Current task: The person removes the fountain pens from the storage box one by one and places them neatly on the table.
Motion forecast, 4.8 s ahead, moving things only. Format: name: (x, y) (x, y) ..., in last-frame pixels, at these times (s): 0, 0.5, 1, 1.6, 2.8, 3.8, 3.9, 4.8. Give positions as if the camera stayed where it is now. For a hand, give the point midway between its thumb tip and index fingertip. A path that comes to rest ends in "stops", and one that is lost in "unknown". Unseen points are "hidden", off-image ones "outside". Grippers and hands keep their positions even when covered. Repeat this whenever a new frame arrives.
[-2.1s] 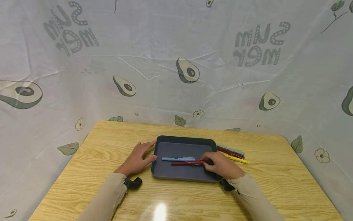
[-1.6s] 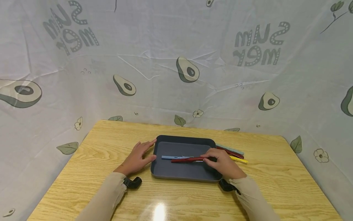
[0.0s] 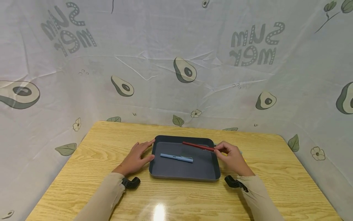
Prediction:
red fountain pen: (200, 146) (203, 144) (213, 139) (227, 141) (226, 144) (227, 147) stops
right hand: (217, 150) (221, 148) (231, 144) (243, 144) (242, 149) (230, 140) (228, 140) (217, 143)

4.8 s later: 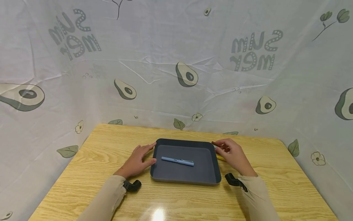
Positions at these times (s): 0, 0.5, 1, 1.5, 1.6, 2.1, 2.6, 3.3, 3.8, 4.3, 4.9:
light blue fountain pen: (178, 161) (178, 161) (178, 161) (178, 161) (178, 161) (178, 161) (178, 161) (177, 165) (178, 165) (178, 166) (186, 153)
right hand: (218, 146) (215, 147) (211, 148) (209, 147) (209, 148) (208, 149) (203, 154) (192, 169) (194, 170) (194, 169) (202, 159)

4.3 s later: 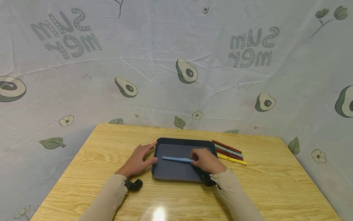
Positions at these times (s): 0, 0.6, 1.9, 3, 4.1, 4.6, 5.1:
light blue fountain pen: (179, 160) (186, 148) (203, 139) (209, 137) (226, 137) (226, 139) (225, 141)
right hand: (194, 162) (201, 152) (221, 142) (226, 139) (241, 141) (241, 145) (239, 145)

